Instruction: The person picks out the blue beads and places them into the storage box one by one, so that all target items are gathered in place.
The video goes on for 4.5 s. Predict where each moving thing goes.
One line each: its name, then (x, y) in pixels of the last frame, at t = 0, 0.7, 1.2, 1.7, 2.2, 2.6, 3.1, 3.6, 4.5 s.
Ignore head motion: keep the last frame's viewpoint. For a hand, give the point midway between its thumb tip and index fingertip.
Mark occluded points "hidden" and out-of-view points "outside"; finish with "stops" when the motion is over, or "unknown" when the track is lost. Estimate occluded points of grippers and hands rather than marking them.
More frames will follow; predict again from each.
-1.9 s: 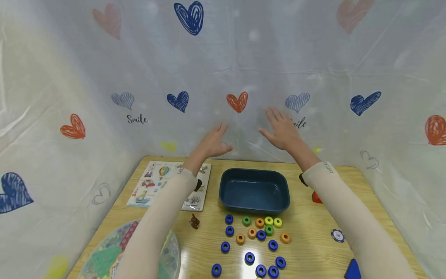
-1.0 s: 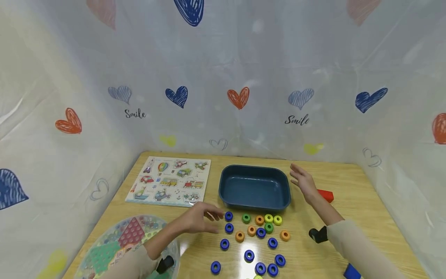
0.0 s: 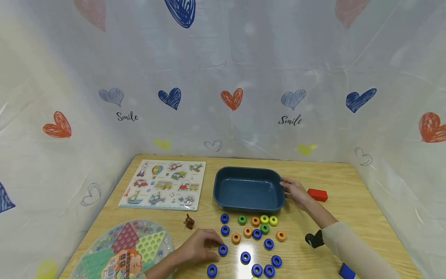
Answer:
blue ring bead: (223, 250) (224, 249) (233, 203) (236, 177) (235, 185) stops
blue ring bead: (212, 270) (212, 270) (212, 270) (212, 270) (212, 270) (212, 270) (212, 270) (211, 270) (231, 196)
left hand: (221, 252) (224, 251) (231, 205) (236, 179) (236, 178) (228, 200) (217, 259) (217, 269) (235, 199)

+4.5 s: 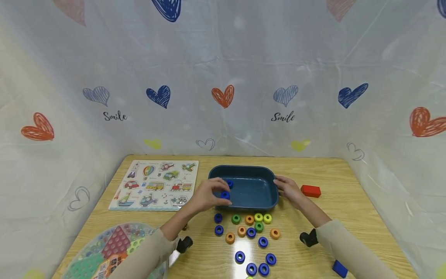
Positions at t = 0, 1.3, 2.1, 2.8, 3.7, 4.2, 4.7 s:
blue ring bead: (225, 196) (236, 194) stops
blue ring bead: (219, 230) (219, 230) (219, 231) (222, 226) (239, 179) stops
left hand: (229, 200) (229, 189) (221, 234) (223, 228) (241, 179) (242, 175) (220, 202)

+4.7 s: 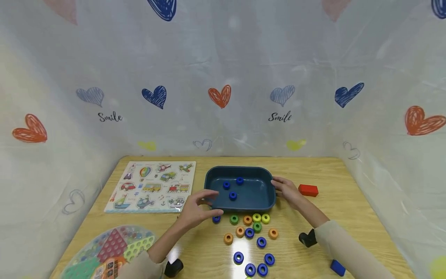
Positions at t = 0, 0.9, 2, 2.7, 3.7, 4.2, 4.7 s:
blue ring bead: (217, 219) (217, 220) (227, 204) (243, 178) (244, 186) stops
left hand: (218, 203) (217, 221) (227, 206) (244, 178) (238, 200) (240, 242) (238, 260)

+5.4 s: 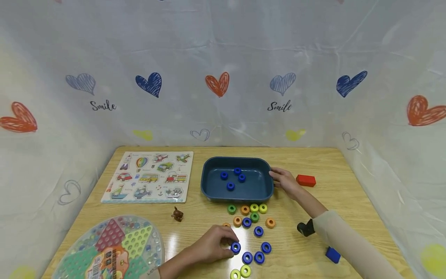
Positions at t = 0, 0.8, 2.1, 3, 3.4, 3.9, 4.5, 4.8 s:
blue ring bead: (236, 247) (239, 191) (232, 177) stops
blue ring bead: (247, 222) (247, 222) (247, 222) (247, 222) (247, 222) (247, 225) (242, 208) (243, 187)
left hand: (235, 250) (238, 194) (217, 171) (203, 172) stops
right hand: (268, 170) (268, 170) (267, 170) (245, 207) (244, 222) (243, 229) (238, 212) (239, 190)

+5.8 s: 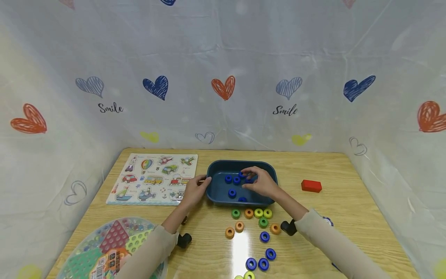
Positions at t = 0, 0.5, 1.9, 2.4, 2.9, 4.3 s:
blue ring bead: (265, 236) (265, 236) (263, 237) (262, 236) (253, 209) (243, 192)
right hand: (241, 180) (246, 191) (258, 242) (258, 241) (248, 213) (242, 185)

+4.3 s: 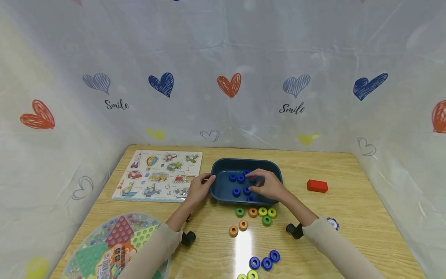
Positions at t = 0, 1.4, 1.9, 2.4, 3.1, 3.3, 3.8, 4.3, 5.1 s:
blue ring bead: (254, 263) (255, 264) (254, 263) (256, 242) (263, 181) (264, 177) (265, 184) stops
right hand: (246, 184) (251, 267) (250, 267) (253, 245) (260, 183) (261, 179) (261, 174) (263, 194) (272, 246)

